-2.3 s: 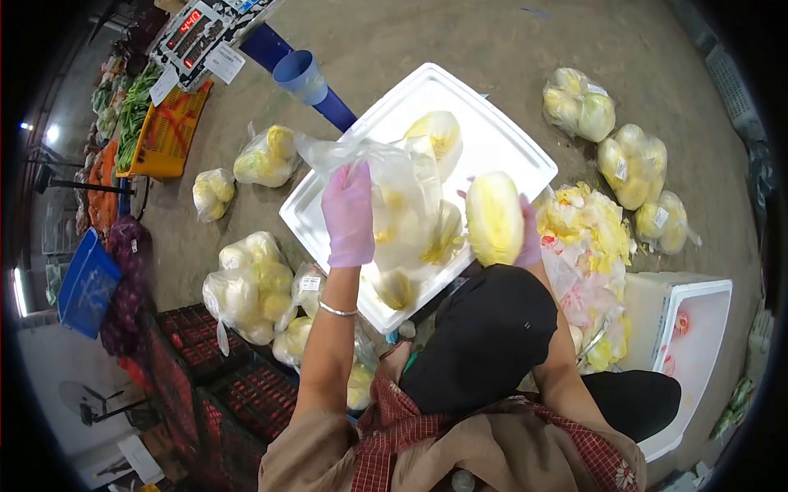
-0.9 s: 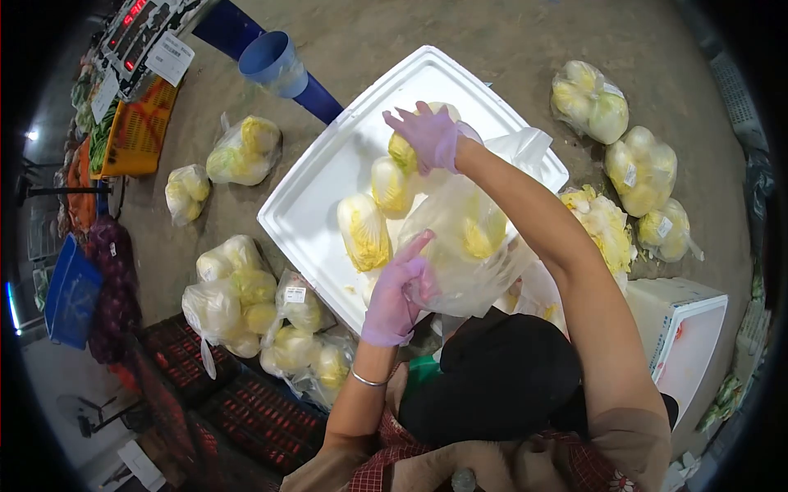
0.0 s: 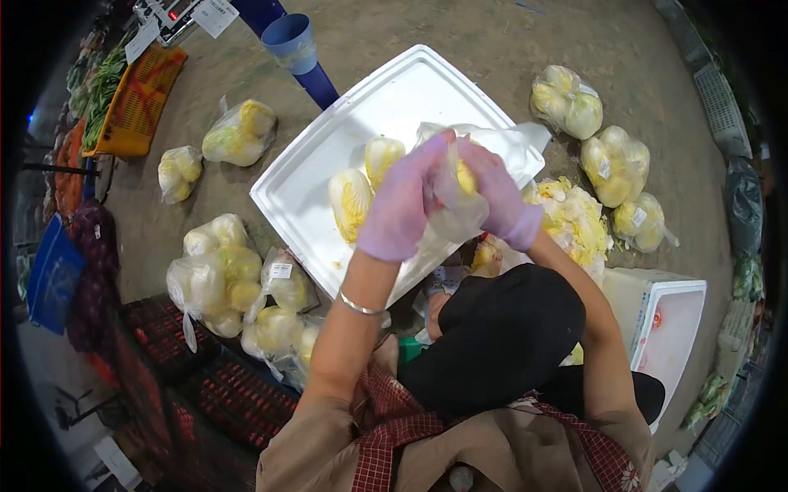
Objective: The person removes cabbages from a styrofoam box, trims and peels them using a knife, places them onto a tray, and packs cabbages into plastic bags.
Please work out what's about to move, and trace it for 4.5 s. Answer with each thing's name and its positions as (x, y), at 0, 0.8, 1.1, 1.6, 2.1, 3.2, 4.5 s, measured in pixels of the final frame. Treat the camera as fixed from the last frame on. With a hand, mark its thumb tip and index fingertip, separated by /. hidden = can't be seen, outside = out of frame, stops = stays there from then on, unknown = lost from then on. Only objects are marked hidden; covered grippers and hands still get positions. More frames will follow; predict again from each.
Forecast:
clear plastic bag: (468, 184) (473, 165) (469, 171) (465, 168) (442, 197) (438, 179) (429, 190)
large yellow-green cabbage: (461, 170) (490, 141) (490, 141) (488, 146) (474, 150) (464, 139) (471, 137)
yellow leafy cabbage: hidden hidden hidden (406, 257) (444, 214) hidden hidden
small yellow cabbage: (374, 274) (374, 274) (374, 274) (374, 274) (374, 274) (441, 178) hidden
small pale yellow cabbage: (384, 161) (384, 161) (384, 161) (384, 161) (384, 161) (384, 161) (421, 193)
left hand: (443, 173)/(448, 134) (465, 107)/(471, 108) (447, 140)/(455, 119) (417, 146)/(430, 138) (410, 156)/(426, 138) (394, 192)/(412, 182) (382, 199)/(395, 186)
right hand: (462, 195)/(462, 147) (390, 215)/(383, 197) (403, 231)/(399, 217) (421, 237)/(408, 226) (459, 192)/(467, 190) (447, 164)/(452, 151) (398, 171)/(393, 143)

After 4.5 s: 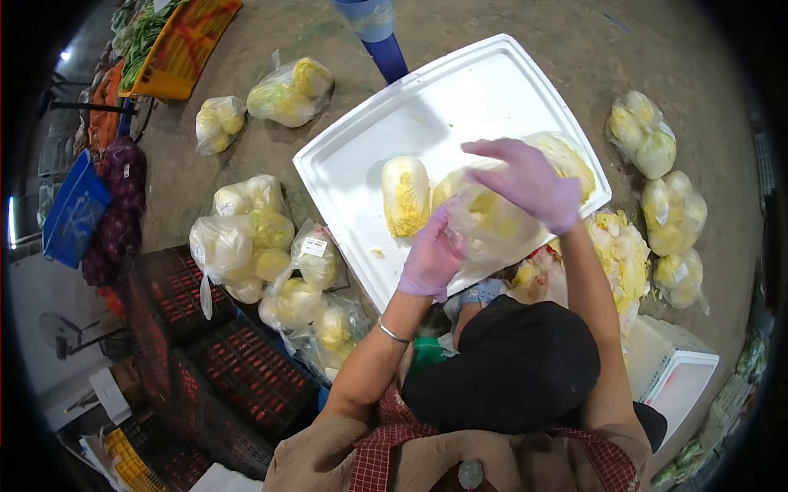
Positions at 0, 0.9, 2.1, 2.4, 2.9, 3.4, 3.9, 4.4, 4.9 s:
clear plastic bag: (499, 209) (489, 207) (523, 236) (524, 250) (493, 228) (490, 224) (440, 277) (441, 348) (421, 297)
large yellow-green cabbage: (560, 166) (577, 168) (593, 190) (588, 203) (536, 184) (542, 186) (429, 237) (445, 312) (406, 261)
yellow and white cabbage: (405, 196) (536, 200) (579, 243) (537, 251) (469, 238) (461, 240) (389, 360) hidden hidden
left hand: (445, 207)/(461, 195) (441, 210)/(464, 200) (472, 237)/(478, 242) (452, 263)/(461, 275) (423, 267)/(416, 277) (378, 243)/(384, 249) (319, 252)/(330, 261) (301, 262)/(363, 290) (500, 256)/(484, 199)
right hand: (472, 184)/(470, 147) (554, 164)/(533, 160) (571, 263)/(586, 207) (512, 270)/(514, 194) (545, 148)/(557, 138) (560, 138)/(561, 152) (572, 201)/(573, 224) (553, 249)/(568, 250) (469, 316)/(470, 294)

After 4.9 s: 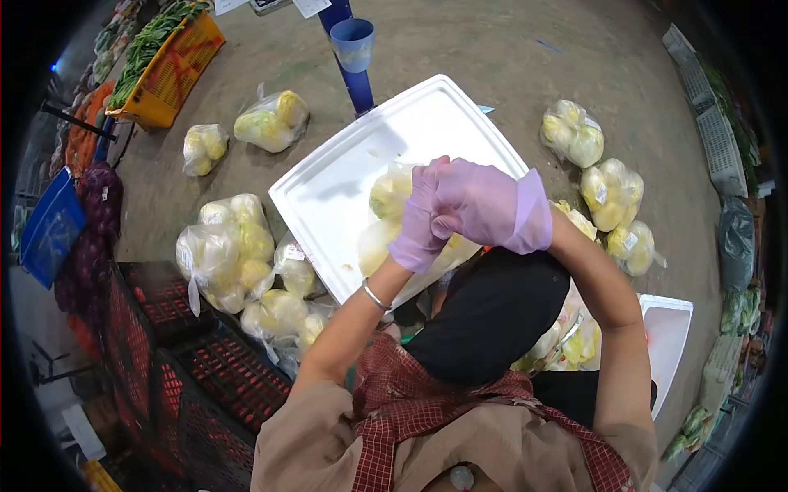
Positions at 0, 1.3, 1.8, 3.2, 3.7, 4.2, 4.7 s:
clear plastic bag: (406, 221) (438, 214) (433, 214) (430, 210) (429, 209) (425, 209) (420, 213)
large yellow-green cabbage: (394, 194) (397, 181) hidden (402, 183) (397, 182) (392, 189) (380, 185)
left hand: (457, 190)/(441, 159) (425, 211)/(426, 205) (411, 188)/(421, 181) (410, 222)/(412, 234) (444, 192)/(442, 193) (441, 200)/(446, 194) (433, 186)/(436, 182)
right hand: (444, 211)/(442, 200) (441, 170)/(434, 174) (419, 157)/(421, 167) (443, 154)/(444, 168) (442, 183)/(436, 177) (443, 229)/(445, 229) (425, 184)/(416, 179)

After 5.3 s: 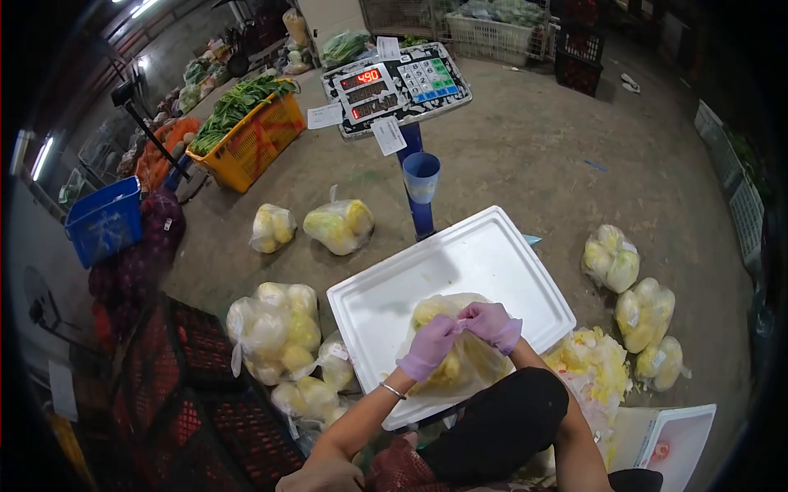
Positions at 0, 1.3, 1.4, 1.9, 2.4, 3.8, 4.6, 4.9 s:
white paper label: (389, 135) (389, 135) (389, 135) (387, 134) (389, 133) hidden hidden (440, 330)
left hand: (459, 330)/(456, 328) (456, 339)/(451, 344) (457, 341)/(451, 347) (390, 152)/(395, 158) (385, 152)/(387, 163) (431, 315)/(410, 327) (417, 309)/(425, 325) (390, 322)/(398, 328)

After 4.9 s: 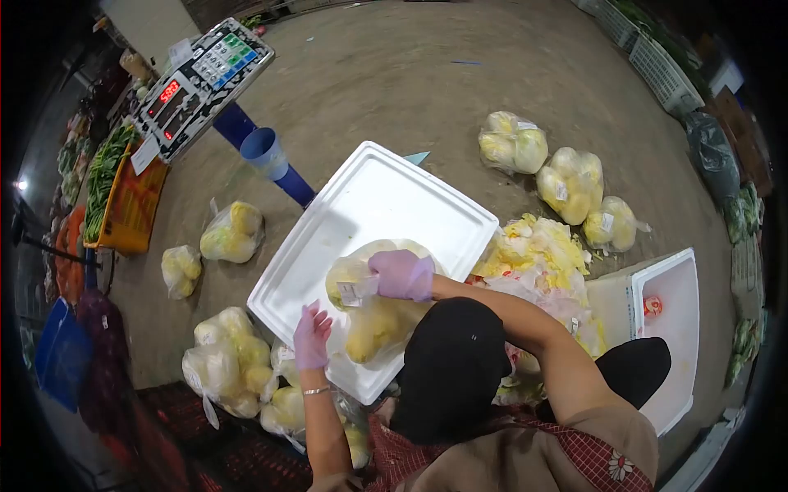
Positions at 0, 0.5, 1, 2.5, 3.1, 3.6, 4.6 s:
clear plastic bag: (379, 299) (450, 215) (473, 134) (465, 150) stops
large yellow-green cabbage: (348, 280) (436, 175) hidden hidden hidden hidden hidden
white paper label: (351, 294) (439, 185) hidden hidden hidden hidden hidden
left hand: (306, 308)/(318, 309) (306, 325)/(318, 326) (346, 309)/(364, 311) (588, 468)/(583, 457) (563, 443)/(579, 392) (549, 396)/(568, 327) (550, 383)/(555, 346)
right hand: (378, 281)/(378, 275) (469, 186)/(473, 170) (491, 121)/(498, 119) (668, 435)/(686, 319) (660, 391)/(628, 365) (505, 443)/(511, 438) (628, 424)/(635, 423)

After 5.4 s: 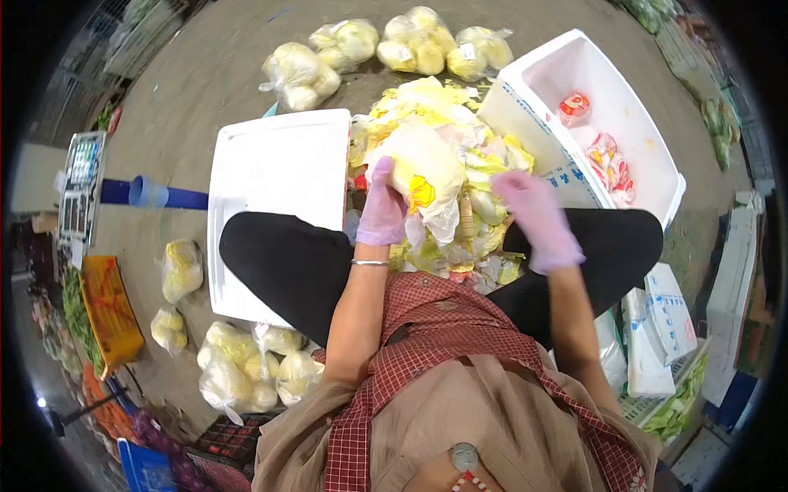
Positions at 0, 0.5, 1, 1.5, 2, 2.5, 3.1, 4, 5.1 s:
white-stemmed cabbage: (421, 166) (396, 164) (432, 182) (437, 182) (440, 181) (437, 181) (438, 178) (438, 177) (429, 167)
small knife: (481, 180) (480, 177) (455, 199) (454, 189) (466, 177) (457, 183) (474, 187) (453, 180) (476, 176)
left hand: (394, 159)/(407, 146) (420, 172)/(388, 149) (451, 199)/(414, 168) (450, 201)/(411, 169) (454, 200)/(422, 165) (451, 197)/(419, 168) (451, 194)/(422, 166) (451, 190)/(418, 167) (440, 183)/(418, 155)
right hand: (511, 189)/(510, 184) (480, 189)/(479, 186) (484, 220)/(483, 204) (483, 202)/(483, 200) (482, 186)/(483, 184) (483, 201)/(484, 195) (485, 194)/(486, 188) (481, 194)/(479, 190) (488, 200)/(486, 194)

